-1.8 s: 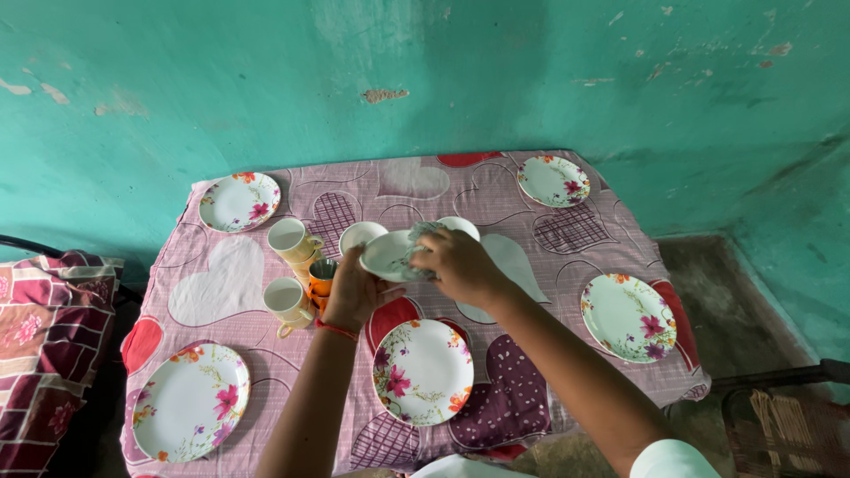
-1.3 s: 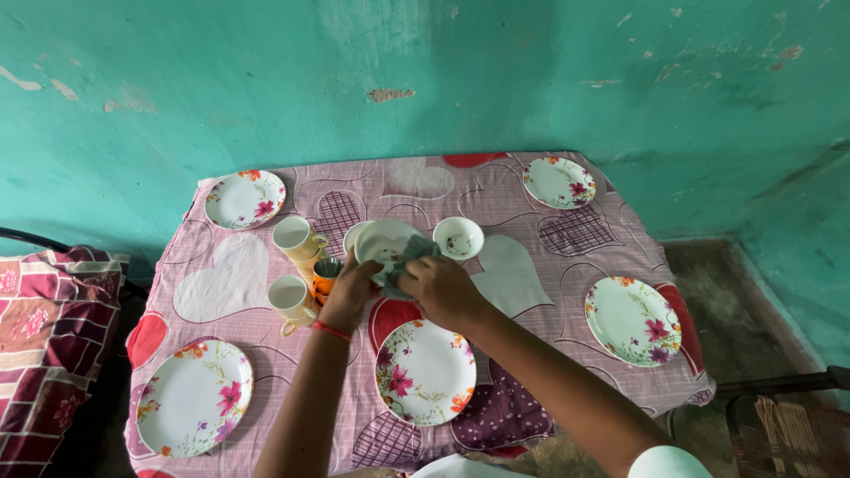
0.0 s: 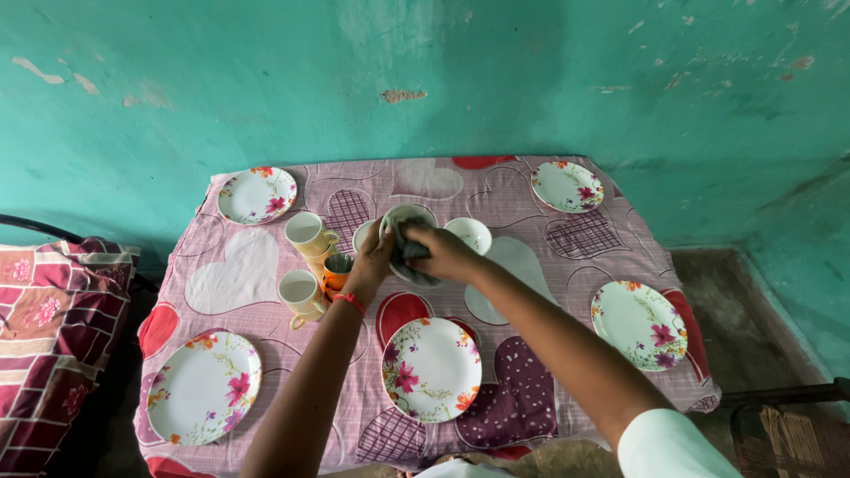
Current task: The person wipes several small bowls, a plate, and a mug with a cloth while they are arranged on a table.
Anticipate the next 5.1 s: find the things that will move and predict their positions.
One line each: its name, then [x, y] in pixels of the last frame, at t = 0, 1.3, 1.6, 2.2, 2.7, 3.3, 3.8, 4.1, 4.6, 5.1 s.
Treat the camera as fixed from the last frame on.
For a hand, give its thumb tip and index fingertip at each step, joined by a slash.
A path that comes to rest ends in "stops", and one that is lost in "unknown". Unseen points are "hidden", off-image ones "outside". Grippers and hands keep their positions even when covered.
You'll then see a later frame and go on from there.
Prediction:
white floral bowl: [409, 239] [399, 219] [401, 223] [401, 232] [404, 227] [408, 242] [411, 259] [416, 257] [417, 257] [415, 273]
grey-green cloth: [413, 254] [421, 232] [413, 236] [415, 238] [422, 234] [429, 241] [425, 255] [441, 247] [429, 262] [428, 275]
left hand: [388, 231]/[391, 220] [401, 224]/[390, 208] [383, 214]/[388, 207] [383, 227]/[390, 216] [393, 223]/[394, 210] [392, 238]/[399, 224] [395, 244]/[404, 241] [401, 243]/[404, 238] [400, 245]/[403, 238] [394, 264]/[399, 262]
right hand: [410, 265]/[401, 236] [420, 260]/[411, 242] [413, 270]/[404, 248] [424, 273]/[409, 257] [425, 269]/[413, 251] [433, 271]/[421, 260] [431, 293]/[413, 277] [439, 283]/[422, 258] [425, 294]/[415, 277] [429, 306]/[420, 296]

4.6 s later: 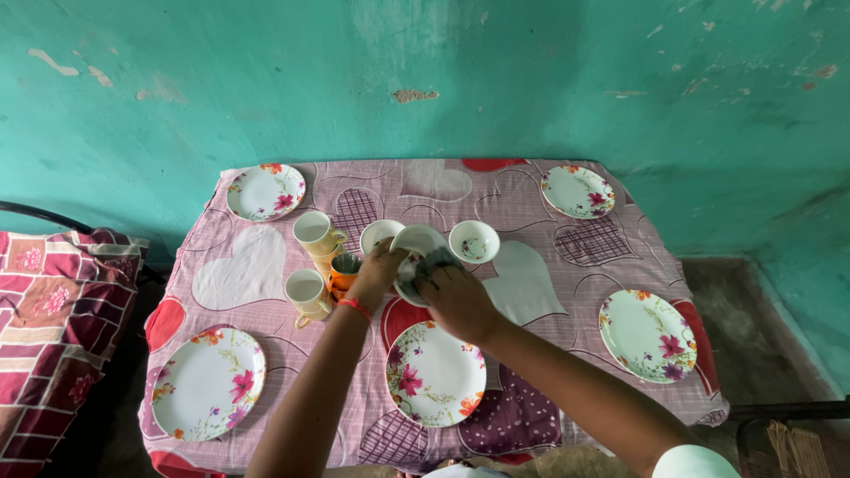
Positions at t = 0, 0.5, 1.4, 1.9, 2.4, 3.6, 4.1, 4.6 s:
white floral bowl: [421, 262] [417, 277] [415, 266] [410, 287] [413, 289] [423, 286] [419, 293] [419, 293]
grey-green cloth: [433, 268] [431, 281] [431, 275] [478, 325] [483, 351] [491, 376] [498, 361] [474, 342]
left hand: [404, 249]/[407, 242] [398, 268]/[402, 266] [410, 272]/[406, 264] [399, 289]/[395, 283] [398, 296]/[398, 295] [409, 299]/[399, 294] [397, 310]/[379, 298] [331, 279]/[323, 273]
right hand: [428, 301]/[418, 283] [431, 312]/[422, 302] [427, 307]/[423, 291] [464, 312]/[476, 312] [472, 336]/[474, 329] [475, 361]/[478, 356] [477, 352]/[480, 342] [446, 330]/[452, 320]

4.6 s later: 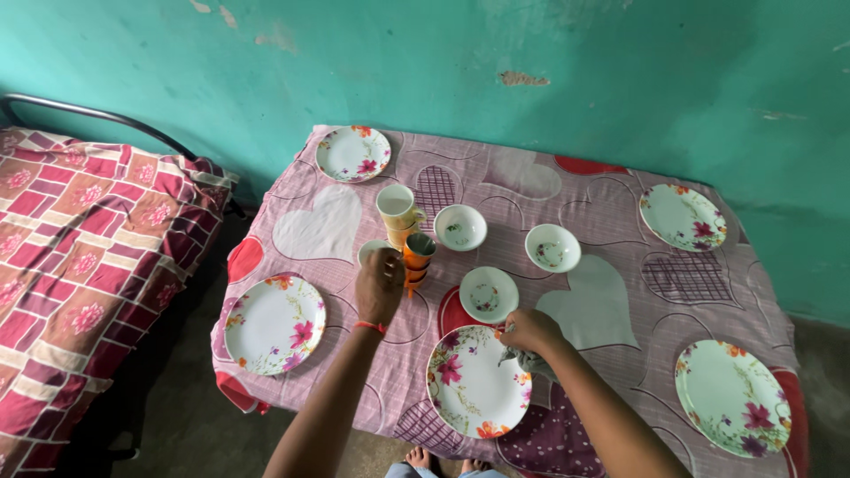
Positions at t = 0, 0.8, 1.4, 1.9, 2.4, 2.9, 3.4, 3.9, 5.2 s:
grey-green cloth: [529, 360] [530, 367] [532, 371] [513, 292] [499, 276] [510, 287] [519, 273] [514, 287] [535, 298]
pale yellow mug: [375, 256] [377, 263] [372, 260] [410, 249] [472, 266] [486, 246] [492, 247] [493, 249] [502, 295]
left hand: [400, 265]/[394, 257] [379, 285]/[375, 268] [380, 278]/[371, 273] [398, 269]/[398, 256] [465, 288]/[467, 268] [485, 277]/[477, 262] [479, 264]/[472, 270] [495, 276]/[483, 261] [505, 336]/[499, 259]
right hand: [502, 340]/[510, 331] [499, 345]/[509, 341] [501, 349]/[510, 340] [528, 256]/[516, 256] [497, 248]/[495, 237] [536, 244]/[512, 244] [522, 256]/[520, 245] [531, 249]/[517, 248] [519, 285]/[515, 254]

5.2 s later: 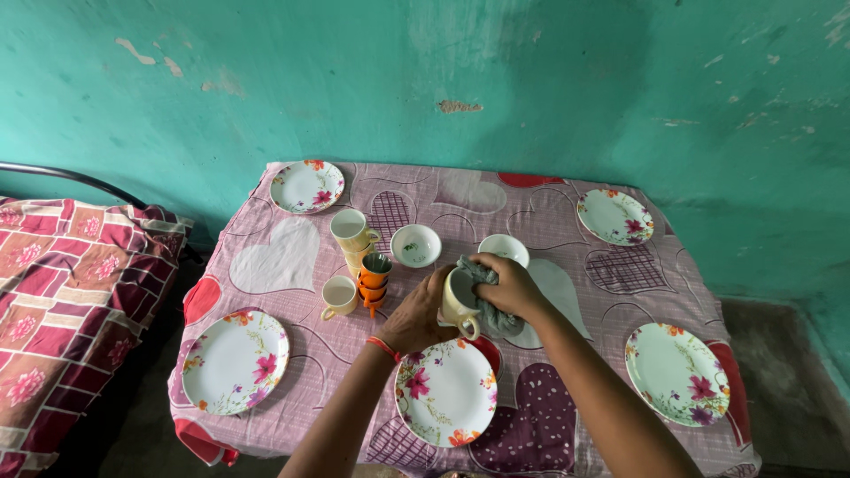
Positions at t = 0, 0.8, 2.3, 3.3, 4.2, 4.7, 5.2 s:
grey-green cloth: [491, 299] [462, 273] [483, 295] [486, 284] [483, 297] [483, 288] [477, 280]
pale yellow mug: [460, 299] [441, 278] [453, 276] [457, 260] [451, 277] [451, 270] [447, 261]
left hand: [466, 337]/[453, 265] [449, 316]/[434, 258] [459, 311]/[448, 251] [463, 293]/[437, 235] [432, 262]/[461, 267] [460, 301]/[446, 251] [458, 297]/[453, 239]
right hand: [476, 288]/[469, 260] [452, 274]/[463, 247] [474, 275]/[471, 279] [486, 261]/[480, 261] [467, 295]/[477, 270] [480, 258]/[472, 264] [465, 260]/[466, 264]

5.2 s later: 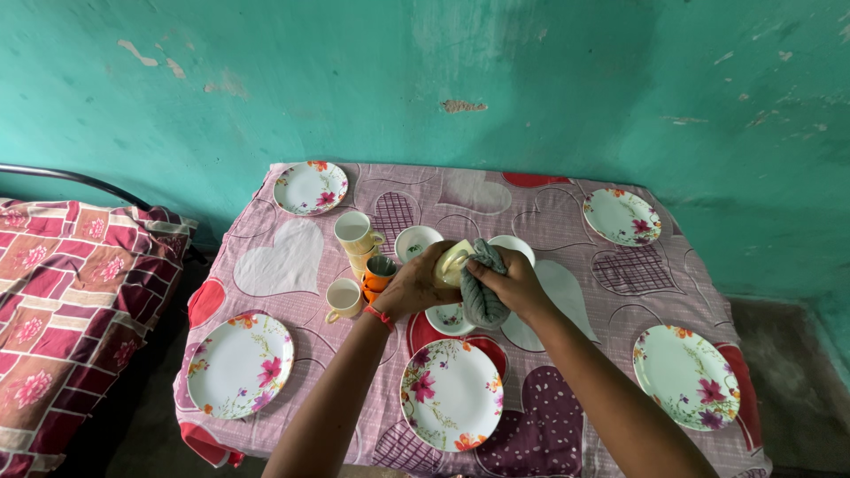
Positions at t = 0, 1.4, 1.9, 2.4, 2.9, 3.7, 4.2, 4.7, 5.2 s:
grey-green cloth: [483, 284] [487, 248] [480, 244] [471, 248] [504, 221] [502, 271] [495, 269] [489, 267] [501, 272]
pale yellow mug: [453, 266] [453, 232] [450, 231] [442, 237] [445, 254] [475, 262] [472, 267] [473, 281] [474, 272]
left hand: [464, 302]/[458, 243] [458, 232]/[459, 238] [439, 216]/[458, 227] [433, 216]/[453, 228] [438, 239]/[438, 235] [489, 285]/[471, 223] [480, 306]/[469, 221] [483, 315]/[467, 228] [487, 308]/[462, 232]
right hand: [471, 264]/[472, 269] [481, 211]/[474, 220] [466, 221]/[466, 218] [454, 237]/[461, 219] [515, 191]/[518, 183] [489, 248]/[487, 234] [487, 261]/[488, 246] [491, 270]/[491, 253] [494, 267]/[499, 253]

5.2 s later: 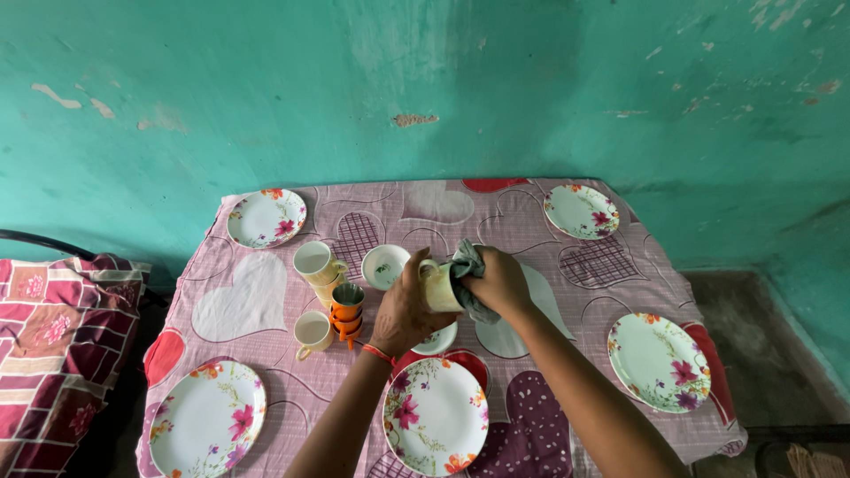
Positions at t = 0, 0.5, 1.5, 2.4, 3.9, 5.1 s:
grey-green cloth: [470, 280] [477, 259] [479, 243] [459, 297] [458, 301] [469, 315]
pale yellow mug: [442, 285] [425, 271] [420, 250] [434, 290] [424, 275] [435, 293]
left hand: [460, 320]/[425, 247] [424, 268]/[413, 257] [445, 273]/[393, 225] [443, 329]/[432, 259] [439, 307]/[413, 248] [451, 334]/[424, 261]
right hand: [462, 277]/[465, 261] [479, 234]/[480, 230] [489, 217]/[493, 210] [465, 326]/[457, 312] [447, 290]/[443, 292] [453, 286]/[447, 296]

